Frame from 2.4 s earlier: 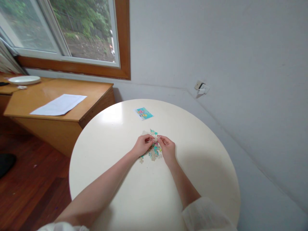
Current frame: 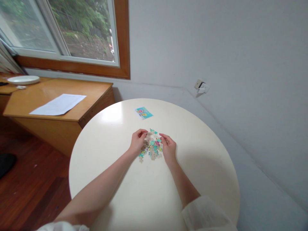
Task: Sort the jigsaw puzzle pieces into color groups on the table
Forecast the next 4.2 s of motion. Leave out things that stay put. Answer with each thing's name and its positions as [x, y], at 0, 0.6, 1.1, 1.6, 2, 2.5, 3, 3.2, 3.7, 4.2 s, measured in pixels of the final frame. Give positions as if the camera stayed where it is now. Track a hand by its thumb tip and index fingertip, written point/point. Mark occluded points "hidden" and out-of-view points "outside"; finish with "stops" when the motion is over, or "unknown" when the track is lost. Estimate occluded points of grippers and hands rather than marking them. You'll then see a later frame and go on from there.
left hand: [146, 134]/[148, 133] [145, 133]/[147, 133] [145, 133]/[147, 133] [155, 139]/[154, 139] [155, 138]/[153, 139] [155, 138]/[152, 139] [153, 136]/[150, 137] [152, 135]/[150, 136] stops
right hand: [161, 137]/[159, 135] [152, 162]/[150, 151] [154, 144]/[152, 140] [153, 144]/[152, 136] [154, 143]/[155, 132] [154, 141]/[156, 133] [158, 138]/[157, 135] [161, 136]/[158, 135] stops

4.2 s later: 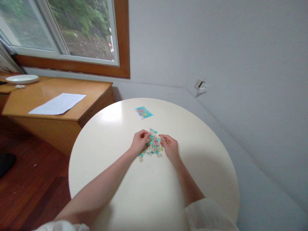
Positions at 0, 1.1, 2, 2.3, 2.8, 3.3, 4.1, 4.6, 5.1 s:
pile of jigsaw puzzle pieces: [153, 146] [153, 146] [151, 145] [151, 144] [152, 145] [151, 145] [151, 142] [151, 138] [152, 140]
left hand: [151, 134]/[149, 137] [150, 134]/[149, 137] [149, 133]/[149, 136] [149, 133]/[149, 137] [148, 133]/[149, 136] [145, 132]/[146, 136] [151, 149]/[147, 129] [146, 141]/[149, 135] [146, 141]/[151, 139]
right hand: [160, 136]/[158, 137] [160, 136]/[158, 137] [148, 153]/[152, 137] [153, 145]/[151, 141] [163, 137]/[160, 139] [159, 138]/[155, 139] [151, 152]/[158, 136] [151, 143]/[150, 137] [152, 142]/[150, 134]

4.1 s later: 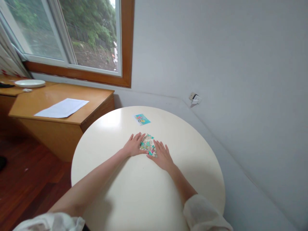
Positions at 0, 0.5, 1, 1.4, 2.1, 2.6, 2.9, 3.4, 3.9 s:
left hand: [148, 152]/[145, 134] [144, 144]/[146, 140] [143, 145]/[148, 143] [148, 143]/[150, 140] [148, 138]/[147, 135] [150, 140]/[149, 138] [150, 141]/[149, 138] [147, 136]/[147, 135] [144, 135]/[145, 137]
right hand: [148, 155]/[154, 141] [148, 147]/[148, 142] [149, 145]/[147, 138] [152, 143]/[149, 137] [157, 141]/[155, 145] [154, 143]/[152, 139] [154, 142]/[152, 143] [156, 141]/[155, 145] [149, 146]/[152, 141]

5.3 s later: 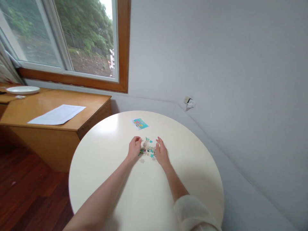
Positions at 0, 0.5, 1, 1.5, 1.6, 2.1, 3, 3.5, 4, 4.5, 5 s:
left hand: [140, 139]/[142, 139] [146, 171]/[141, 144] [149, 154]/[148, 137] [150, 156]/[150, 142] [150, 158]/[151, 144] [151, 154]/[152, 149] [141, 164]/[141, 139] [146, 149]/[149, 147] [144, 149]/[146, 138] [148, 150]/[148, 142] [150, 142]/[151, 143]
right hand: [157, 143]/[158, 137] [154, 157]/[165, 146] [150, 149]/[155, 138] [148, 150]/[146, 144] [148, 151]/[146, 147] [150, 150]/[148, 148] [153, 168]/[161, 148] [149, 150]/[147, 145] [154, 154]/[154, 140] [148, 153]/[151, 142] [152, 144]/[150, 143]

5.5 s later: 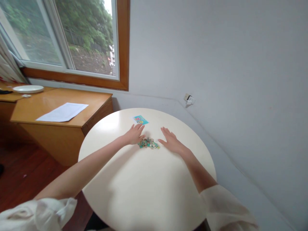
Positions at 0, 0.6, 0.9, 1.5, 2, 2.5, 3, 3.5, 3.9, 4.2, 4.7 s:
right hand: [159, 139]/[160, 128] [154, 172]/[153, 159] unknown

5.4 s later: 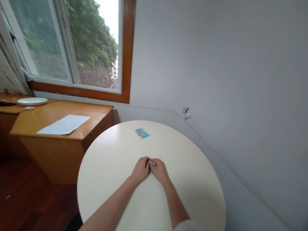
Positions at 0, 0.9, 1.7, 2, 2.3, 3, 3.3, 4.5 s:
pile of jigsaw puzzle pieces: [151, 166] [150, 170] [147, 170] stops
left hand: [148, 163]/[152, 162] [150, 162]/[149, 162] [142, 151]/[139, 151] [142, 152]/[140, 150] [141, 151]/[140, 150] [140, 151]/[140, 149] [141, 151]/[140, 148] [136, 155]/[139, 153]

